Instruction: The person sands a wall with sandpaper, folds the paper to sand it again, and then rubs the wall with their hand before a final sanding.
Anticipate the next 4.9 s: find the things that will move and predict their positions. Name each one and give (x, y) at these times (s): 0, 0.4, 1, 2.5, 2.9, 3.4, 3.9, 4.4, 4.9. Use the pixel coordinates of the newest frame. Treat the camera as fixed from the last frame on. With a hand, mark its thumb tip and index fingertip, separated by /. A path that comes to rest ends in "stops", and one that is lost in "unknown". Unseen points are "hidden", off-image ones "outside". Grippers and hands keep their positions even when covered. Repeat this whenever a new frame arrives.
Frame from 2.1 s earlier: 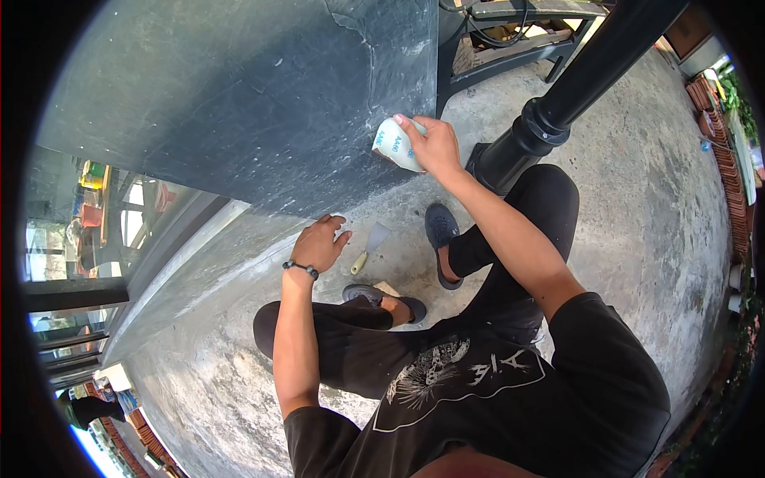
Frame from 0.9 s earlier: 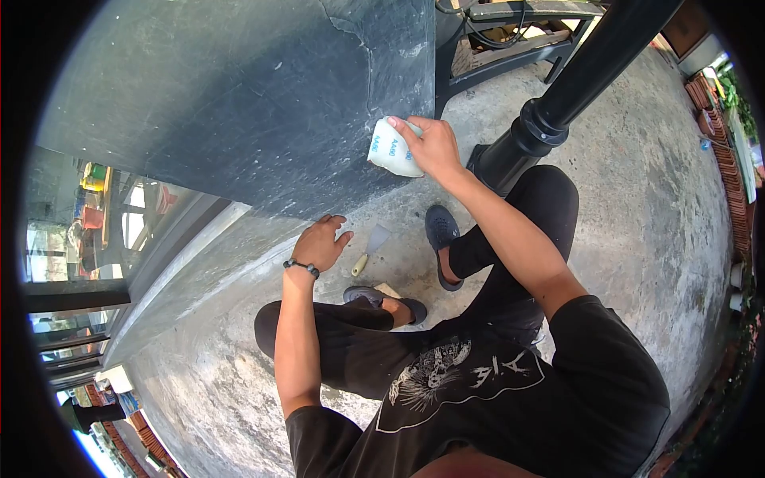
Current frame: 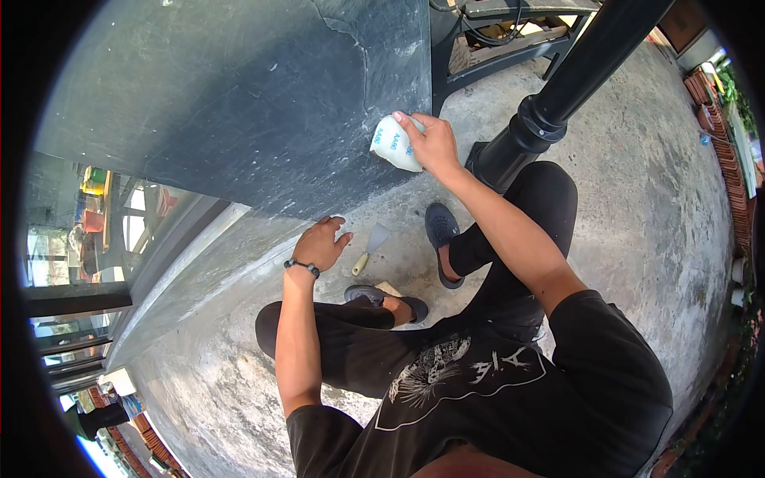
right hand: (394, 118)/(401, 131) (392, 121)/(401, 133) (390, 131)/(404, 141) stops

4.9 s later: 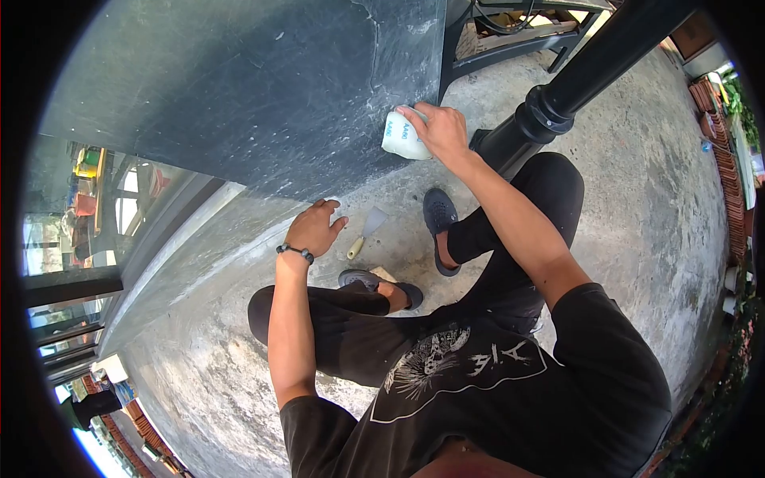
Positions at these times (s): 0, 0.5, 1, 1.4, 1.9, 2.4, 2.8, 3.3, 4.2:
sheet of sandpaper with pale printed backing: (405, 135) (408, 134) (409, 135) (411, 134) (402, 134) (397, 139) (390, 128) (413, 145) (418, 135)
left hand: (344, 219)/(336, 207) (343, 218)/(334, 207) (344, 208)/(334, 210) (464, 447)/(443, 443) (499, 343)/(489, 352) (497, 345)/(491, 351) (490, 348)/(485, 351) (479, 359)/(477, 360) (333, 215)/(329, 208)
right hand: (398, 112)/(415, 120) (402, 111)/(418, 119) (403, 109)/(417, 117) (403, 110)/(416, 117) (398, 110)/(406, 116) (390, 113)/(400, 115) (382, 108)/(391, 112) (405, 124)/(417, 125) (409, 111)/(424, 122)

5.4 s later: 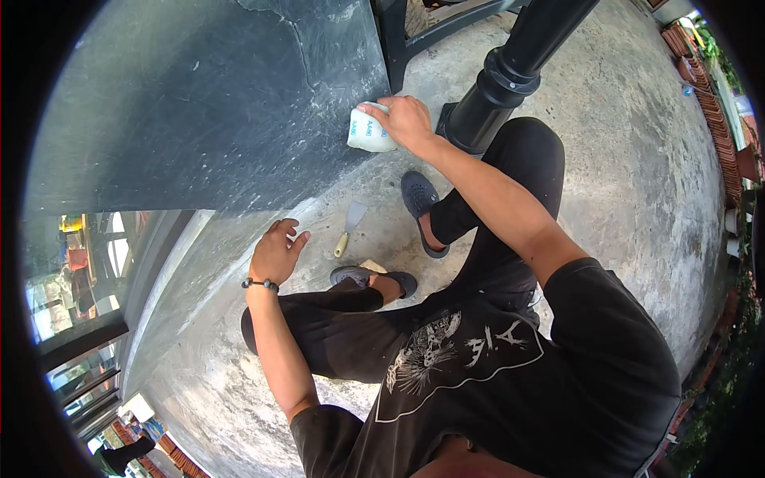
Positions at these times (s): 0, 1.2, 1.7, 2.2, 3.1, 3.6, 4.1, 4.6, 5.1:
right hand: (356, 108)/(376, 114) (351, 113)/(371, 116) (353, 114)/(372, 117) (356, 108)/(378, 111) (366, 98)/(385, 102) (366, 96)/(386, 105) (364, 98)/(381, 100) (364, 93)/(382, 97) (361, 93)/(381, 100)

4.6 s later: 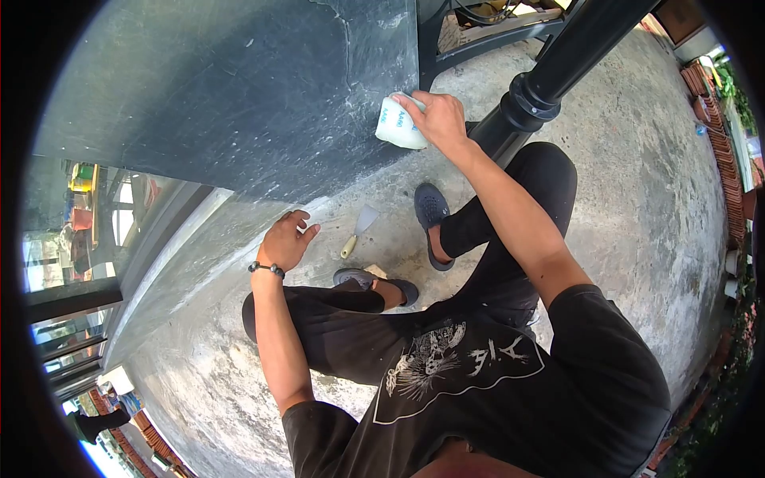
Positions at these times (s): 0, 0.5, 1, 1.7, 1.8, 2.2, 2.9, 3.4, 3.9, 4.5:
sheet of sandpaper with pale printed backing: (400, 122) (399, 123) (394, 122) (397, 119) (399, 123) (401, 126) (394, 118) (396, 120) (409, 141) (430, 118)
right hand: (396, 99)/(412, 106) (393, 99)/(410, 109) (388, 102)/(404, 106) (393, 97)/(408, 102) (394, 100)/(409, 103) (397, 100)/(408, 109) (394, 93)/(408, 103) (396, 96)/(409, 105) (400, 128)/(419, 123) (426, 121)/(441, 119)

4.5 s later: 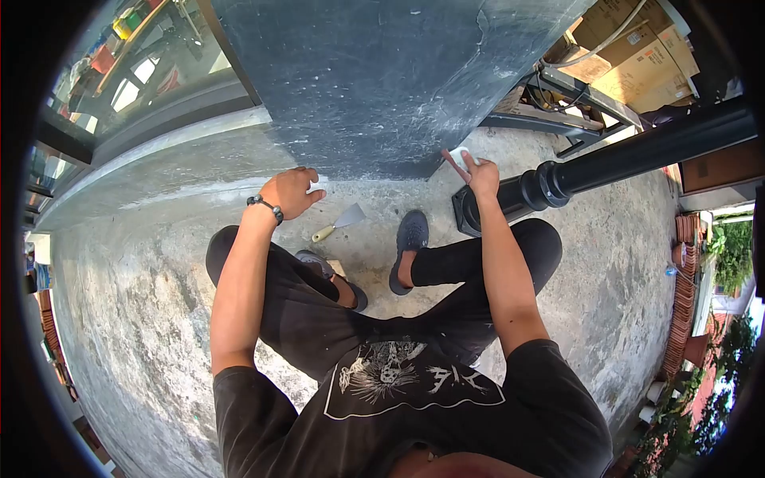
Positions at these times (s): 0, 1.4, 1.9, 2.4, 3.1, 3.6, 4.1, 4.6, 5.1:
sheet of sandpaper with pale printed backing: (460, 159) (399, 174) (399, 170) (403, 174) (387, 178) (376, 197) (370, 190) (440, 161) (475, 113)
left hand: (322, 193)/(313, 182) (373, 184)/(377, 171) (378, 187)/(382, 173) (386, 194)/(391, 179) (360, 174)/(368, 171) (361, 179)/(369, 179) (356, 168)/(360, 166) (349, 149)/(361, 151) (349, 152)/(361, 154)
right hand: (457, 159)/(468, 164) (414, 163)/(419, 153) (382, 185)/(408, 145) (392, 199)/(405, 143) (381, 202)/(382, 155) (377, 217)/(370, 178) (370, 210)/(366, 175) (440, 160)/(426, 140) (472, 130)/(462, 96)

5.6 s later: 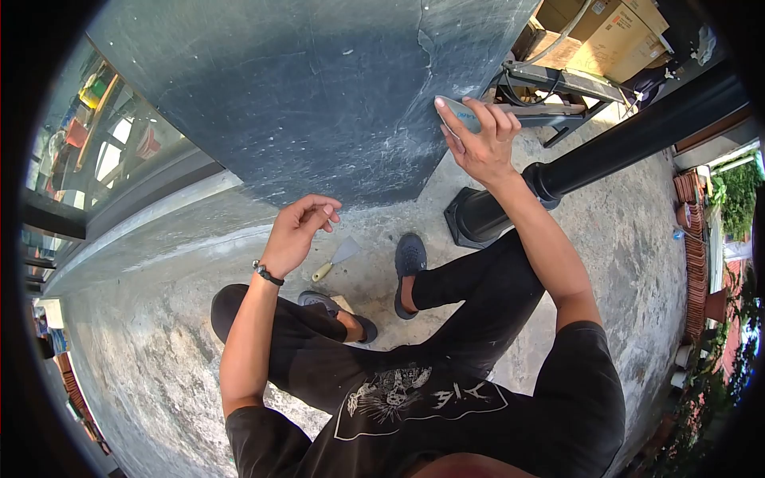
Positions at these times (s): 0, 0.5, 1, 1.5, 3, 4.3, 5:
sheet of sandpaper with pale printed backing: (458, 118) (441, 128) (458, 121) (436, 135) (435, 128) (419, 144) (430, 129)
left hand: (330, 208)/(339, 207) (329, 210)/(338, 210) (327, 211)/(335, 210) (326, 213)/(333, 211) (323, 216)/(330, 214) stops
right hand: (447, 131)/(435, 107) (450, 138)/(425, 118) (454, 138)/(426, 121) (457, 138)/(419, 125) (461, 134)/(428, 111) (447, 144)/(409, 126) (441, 146)/(405, 130)

